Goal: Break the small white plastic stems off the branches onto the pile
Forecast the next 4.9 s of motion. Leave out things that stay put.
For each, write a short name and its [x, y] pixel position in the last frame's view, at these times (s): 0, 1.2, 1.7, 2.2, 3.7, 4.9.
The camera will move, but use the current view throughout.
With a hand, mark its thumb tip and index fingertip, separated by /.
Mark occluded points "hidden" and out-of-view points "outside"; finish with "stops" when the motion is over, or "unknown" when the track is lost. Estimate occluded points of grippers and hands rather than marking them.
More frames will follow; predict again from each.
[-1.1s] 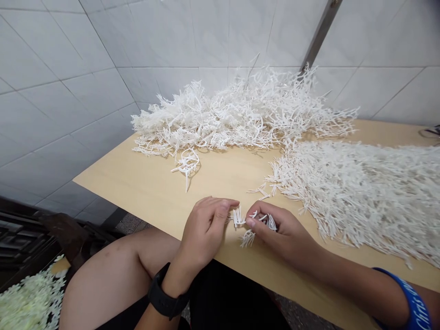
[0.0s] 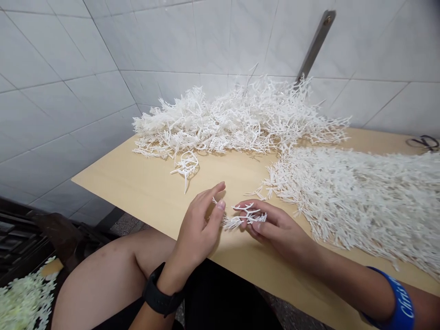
white plastic branch: [244, 218] [246, 231] [242, 226] [236, 220] [245, 218] [250, 220]
left hand: [223, 202]/[224, 184] [226, 208]/[227, 228] [231, 212]/[225, 225] [227, 207]/[224, 223] [242, 219]/[242, 222] [256, 238]/[254, 218]
right hand: [249, 222]/[238, 212] [241, 222]/[255, 237] [239, 229]/[256, 244] [243, 225]/[258, 244] [244, 216]/[253, 236] [255, 213]/[232, 210]

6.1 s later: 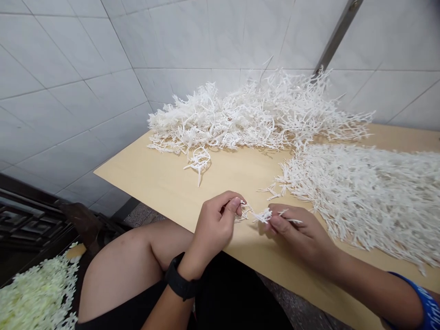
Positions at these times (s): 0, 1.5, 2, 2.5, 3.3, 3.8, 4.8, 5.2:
white plastic branch: [265, 216] [255, 227] [256, 222] [262, 215] hidden hidden hidden hidden
white plastic branch: [199, 161] [199, 161] [199, 161] [199, 161] [199, 161] [199, 161] [241, 205] [230, 209]
left hand: [239, 200]/[244, 211] [234, 198]/[234, 219] [244, 205]/[245, 223] [237, 200]/[242, 196] [208, 192]/[216, 184] [200, 192]/[204, 183] [226, 199]/[233, 195] [224, 197]/[229, 202]
right hand: [270, 217]/[272, 239] [258, 232]/[280, 251] [258, 231]/[276, 250] [265, 219]/[258, 231] [300, 137]/[299, 111] [268, 186]/[258, 172] [230, 188]/[233, 199] [248, 181]/[254, 196]

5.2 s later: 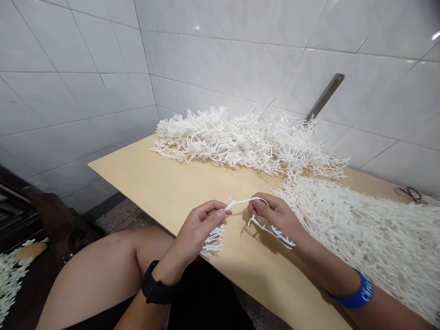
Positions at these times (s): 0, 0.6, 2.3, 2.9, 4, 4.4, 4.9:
white plastic branch: [225, 224] [214, 224] [161, 247] [231, 227] [241, 225] [246, 226] [272, 212]
left hand: [227, 212]/[230, 217] [199, 228]/[199, 234] [159, 232]/[181, 233] [230, 205]/[222, 192] [245, 229]/[242, 237] [250, 236]/[246, 247] [242, 239]/[230, 255]
right hand: [250, 200]/[253, 215] [267, 240]/[271, 253] [303, 104]/[295, 85] [242, 221]/[239, 230] [249, 215]/[253, 235] [245, 228]/[253, 245] [267, 200]/[272, 226]

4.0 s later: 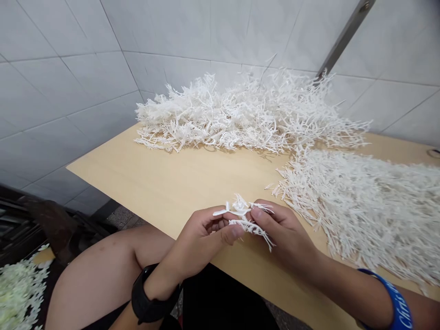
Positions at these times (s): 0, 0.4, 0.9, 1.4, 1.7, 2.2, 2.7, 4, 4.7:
white plastic branch: [243, 216] [251, 217] [281, 198] [261, 204] [257, 205] [267, 195] [259, 202] [263, 193] [261, 199]
left hand: [246, 227]/[244, 235] [253, 235]/[249, 247] [243, 239]/[230, 259] [246, 222]/[245, 202] [243, 222]/[246, 237] [248, 223]/[246, 199] [250, 221]/[249, 220] [233, 213]/[234, 227] [237, 214]/[235, 222]
right hand: [249, 207]/[257, 230] [245, 228]/[257, 244] [272, 186]/[281, 217] [253, 202]/[262, 230] [247, 208]/[264, 231] [256, 194]/[246, 204] [248, 209]/[247, 231] [258, 194]/[244, 204] [252, 202]/[252, 208]

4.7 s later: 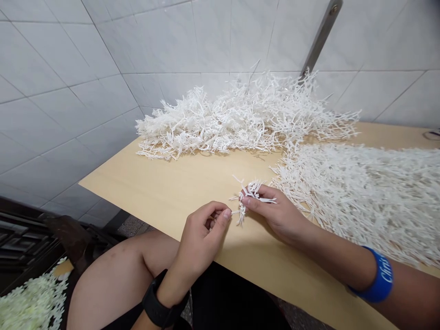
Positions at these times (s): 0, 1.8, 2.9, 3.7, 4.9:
white plastic branch: [250, 195] [265, 183] [247, 197] [247, 198] [239, 209]
left hand: [230, 212]/[231, 219] [243, 230]/[234, 249] [242, 224]/[233, 242] [241, 222]/[235, 241] [218, 204]/[224, 199]
right hand: [241, 199]/[244, 205] [253, 187]/[261, 202] [242, 198]/[249, 210] [240, 200]/[250, 213] [231, 215]/[231, 230]

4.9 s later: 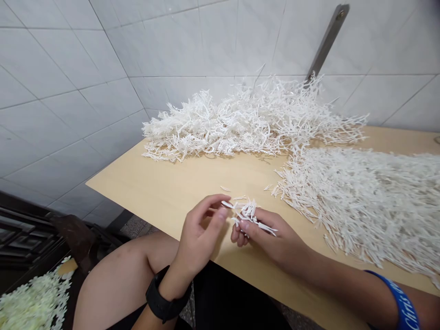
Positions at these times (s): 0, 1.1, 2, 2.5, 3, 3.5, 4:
white plastic branch: [245, 214] [225, 219] [214, 213] [201, 207] [219, 210] [190, 198] [197, 201]
left hand: [224, 208]/[230, 202] [229, 210]/[219, 231] [218, 203]/[218, 220] [209, 198]/[209, 217] [227, 210]/[223, 223] [199, 195]/[202, 207] [197, 198]/[207, 204]
right hand: [238, 219]/[237, 235] [235, 228]/[259, 244] [243, 214]/[244, 210] [235, 245]/[260, 261] [232, 226]/[244, 231] [265, 211]/[242, 200] [241, 198]/[235, 180]

